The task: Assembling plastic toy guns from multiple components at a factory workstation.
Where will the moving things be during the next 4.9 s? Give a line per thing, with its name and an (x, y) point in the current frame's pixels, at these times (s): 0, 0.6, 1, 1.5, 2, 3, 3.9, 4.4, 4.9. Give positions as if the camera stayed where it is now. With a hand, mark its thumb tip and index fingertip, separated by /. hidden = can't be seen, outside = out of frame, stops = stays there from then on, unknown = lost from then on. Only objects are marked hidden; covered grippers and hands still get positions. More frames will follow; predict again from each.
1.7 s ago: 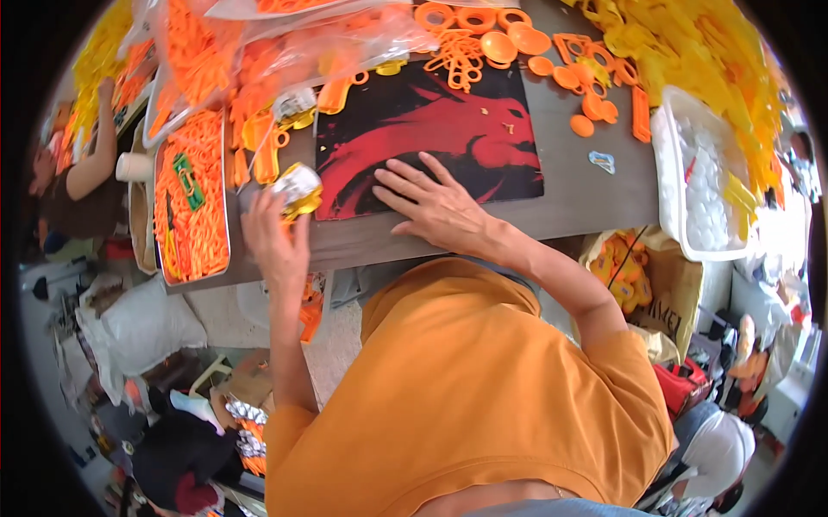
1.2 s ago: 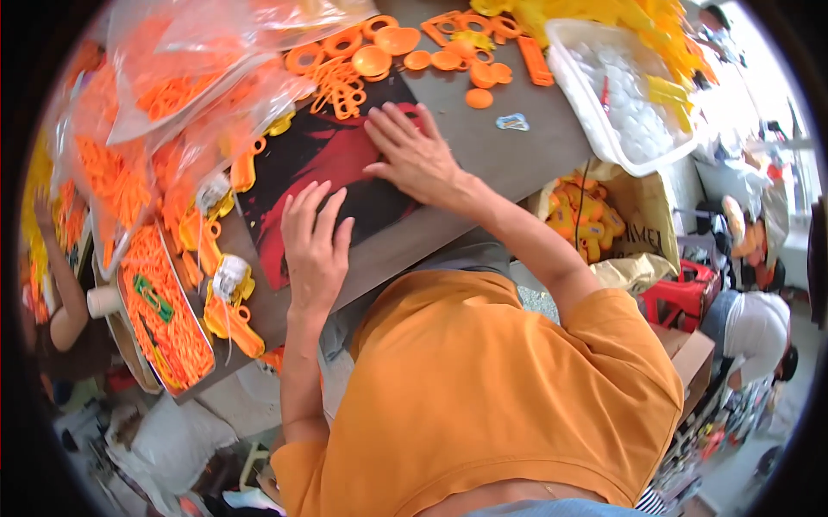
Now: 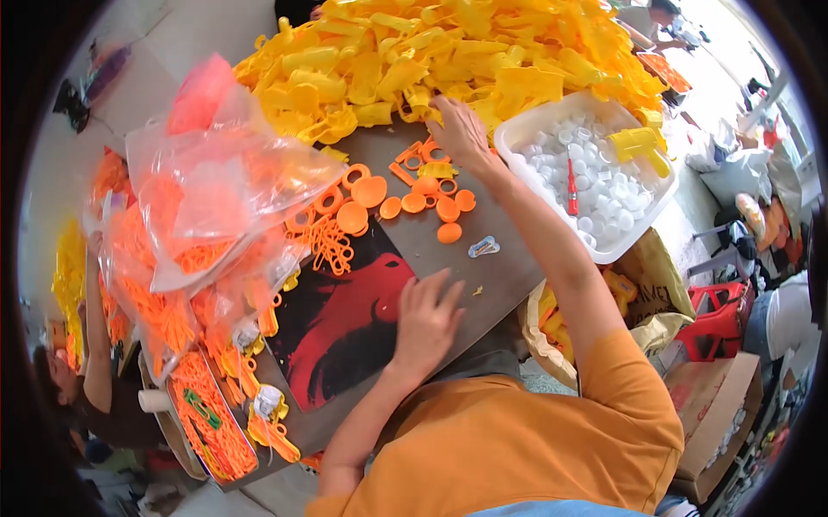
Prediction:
half-assembled yellow and orange toy gun: (269, 423) (269, 423) (267, 422) (256, 403) stops
yellow toy gun shell: hidden hidden (372, 246) (316, 326) (309, 343) (301, 370) (306, 358) stops
white motor unit wired to orange battery holder: hidden hidden hidden hidden hidden (319, 447) (307, 490) (290, 428) (301, 374)
left hand: (458, 313)/(459, 285) (328, 382)/(325, 371) (292, 400)/(261, 399) (287, 413)/(266, 415) (301, 444)/(287, 452) (318, 447)/(304, 450) (294, 501)/(290, 492) (281, 446)/(267, 434) (285, 359)/(276, 338)
right hand: (430, 120)/(435, 107) (539, 54)/(535, 42) (407, 214)/(398, 205) (340, 292)/(309, 272) (326, 299)/(316, 289) (331, 347)/(323, 342) (307, 442)/(300, 441) (307, 391)/(292, 387) (278, 337)/(274, 336)

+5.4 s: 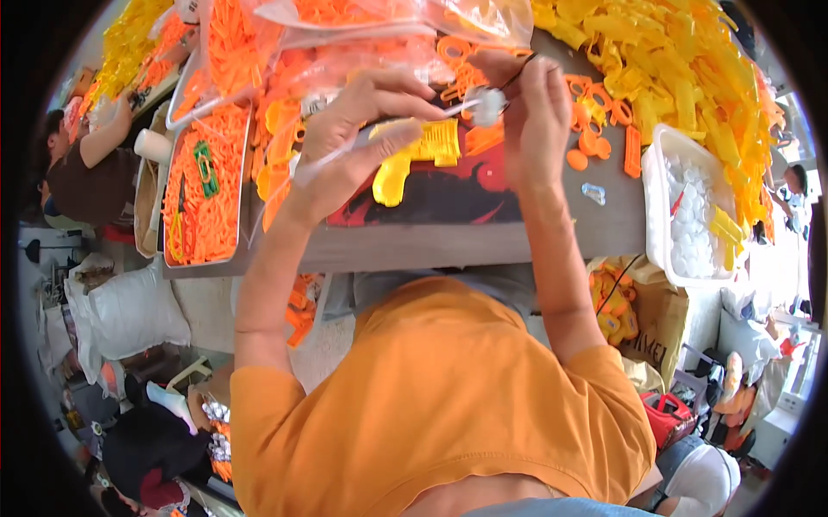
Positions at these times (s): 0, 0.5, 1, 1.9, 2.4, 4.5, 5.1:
yellow toy gun shell: (414, 149) (408, 150) (415, 138) (412, 148) (412, 129) stops
white motor unit wired to orange battery holder: (484, 107) (553, 188) (493, 168) (487, 173) (471, 144) (440, 144) (434, 132)
left hand: (413, 132)/(431, 112) (392, 147)/(383, 123) (399, 142)/(402, 119) (401, 147)/(402, 122) (418, 142)/(409, 145) (394, 164)/(393, 144) (395, 157)/(391, 139)
right hand: (539, 62)/(513, 64) (486, 179)/(480, 177) (444, 148)/(450, 146) (429, 154)/(445, 152) (523, 177)/(532, 146) (459, 150)/(455, 115) (452, 136)/(464, 126)

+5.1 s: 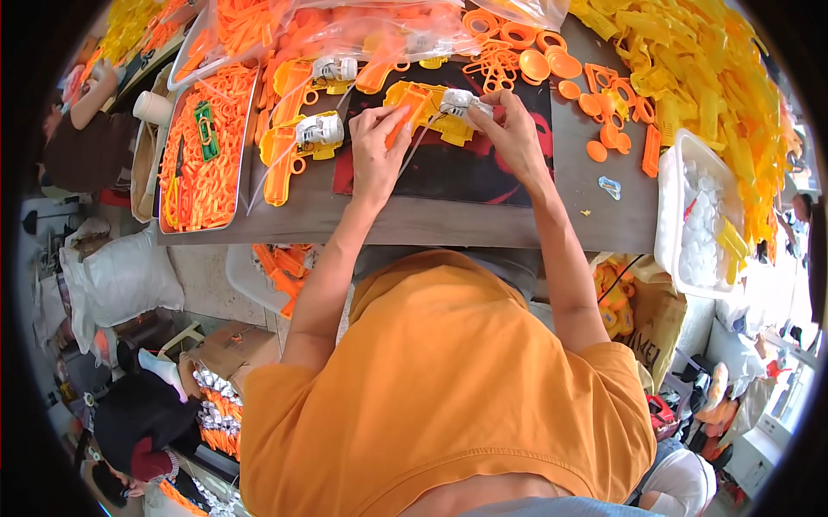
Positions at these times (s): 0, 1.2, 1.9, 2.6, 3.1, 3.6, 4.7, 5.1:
yellow toy gun shell: (432, 109) (441, 121) (440, 119) (438, 124) (448, 118) (442, 109) (451, 125) (441, 112)
white motor unit wired to orange battery holder: (453, 105) (421, 104) (422, 106) (447, 112) (439, 101) (450, 93) (464, 115) (467, 111)
left hand: (410, 126)/(407, 108) (431, 114)/(428, 83) (432, 115)/(430, 84) (434, 119)/(447, 91) (432, 113)/(436, 81) (434, 100)/(448, 77) (451, 116)/(458, 97) (441, 140)/(425, 117)
right hand: (472, 110)/(484, 102) (445, 110)/(456, 106) (448, 109)/(456, 103) (443, 127)/(451, 124) (451, 142)/(468, 80) (447, 131)/(469, 70) (511, 102)/(511, 89) (518, 138)/(526, 133)

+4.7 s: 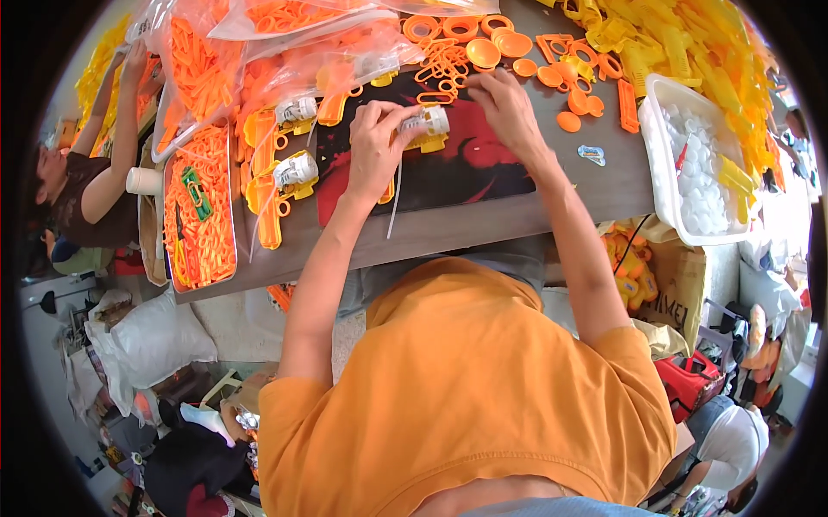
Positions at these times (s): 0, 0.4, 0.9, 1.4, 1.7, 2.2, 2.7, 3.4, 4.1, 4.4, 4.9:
yellow toy gun shell: (417, 136) (403, 126) (401, 125) (401, 130) (403, 128) (398, 133) (380, 130) (384, 127) (388, 127) (397, 128) (407, 140)
white motor unit wired to orange battery holder: (424, 123) (425, 119) (425, 119) (425, 119) (425, 119) (412, 127) (404, 131) (401, 125) (415, 126) stops
small orange ring trigger: hidden (486, 121) (415, 153) (408, 156) (404, 157) (397, 160) hidden hidden (405, 151) (402, 154) (396, 160)
left hand: (414, 127)/(415, 107) (411, 152)/(389, 134) (398, 140)/(385, 138) (402, 138)/(384, 132) (410, 139)/(387, 131) (401, 130)/(395, 120) (412, 161)/(412, 148) (395, 157)/(406, 129) (407, 159)/(410, 126) (416, 138)/(403, 123) (403, 121)/(399, 116)
right hand: (469, 97)/(466, 84) (487, 131)/(493, 123) (416, 165)/(417, 147) (420, 165)/(413, 146) (428, 180)/(412, 151) (429, 143)/(420, 114) (423, 143)/(420, 117) (415, 148)/(416, 121) (420, 146)/(423, 122) (425, 146)/(427, 117) (420, 148)/(427, 115)

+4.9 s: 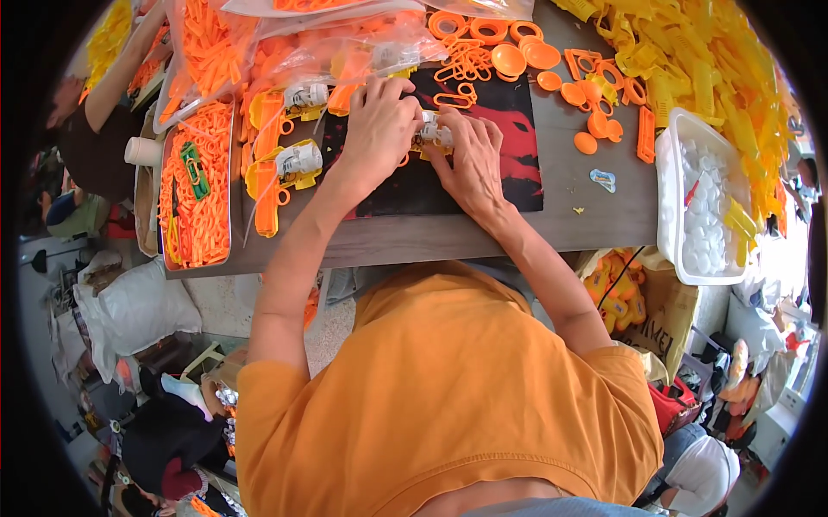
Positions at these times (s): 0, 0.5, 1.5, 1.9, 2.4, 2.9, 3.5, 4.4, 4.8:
yellow toy gun shell: (417, 140) (420, 142) (392, 130) (406, 126) (389, 96) (399, 89) (407, 106) (495, 63) (495, 63)
white motor unit wired to orange battery holder: (431, 129) (428, 126) (416, 132) (418, 123) (411, 91) (422, 80) (431, 94) (523, 60) (523, 60)
small orange ring trigger: (404, 159) hidden hidden hidden hidden (397, 122) (410, 142) (523, 74) hidden
left hand: (415, 119)/(412, 114) (416, 119)/(411, 115) (414, 165)/(416, 144) (412, 148)/(420, 130) (395, 135)/(397, 103) (402, 147)/(401, 111) (402, 155)/(414, 123) (316, 300)/(316, 288) (268, 291)/(263, 285)
right hand: (429, 150)/(441, 116) (428, 151)/(434, 123) (432, 145)/(435, 129) (435, 147)/(434, 127) (425, 105)/(430, 82) (580, 3)/(583, 7) outside (668, 14)/(658, 16) (474, 106)/(480, 97)

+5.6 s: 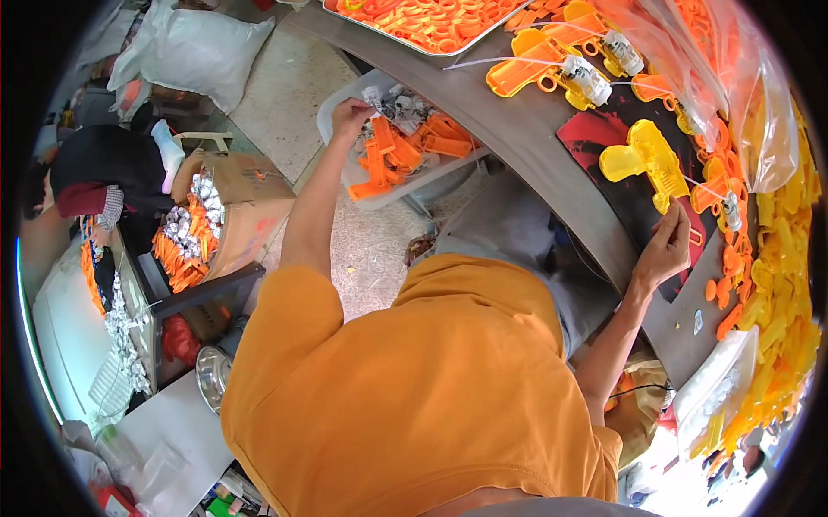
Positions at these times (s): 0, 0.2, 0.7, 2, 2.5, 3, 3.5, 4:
white motor unit wired to orange battery holder: (371, 101) (362, 107) (454, 94) (633, 254) (735, 332) (661, 247) (657, 237) (655, 238)
left hand: (375, 111)/(367, 105) (360, 116)/(352, 102) (434, 116)/(439, 69) (608, 229)/(649, 232) (637, 142)/(651, 119) (639, 159)/(646, 135) (644, 157)/(650, 143) (653, 161)/(660, 152)
right hand: (673, 207)/(675, 198) (673, 209)/(674, 197) (501, 184)/(512, 160) (696, 238)/(682, 226) (755, 298)/(747, 293) (647, 196)/(645, 193) (654, 199)/(655, 197) (655, 197)/(659, 200)

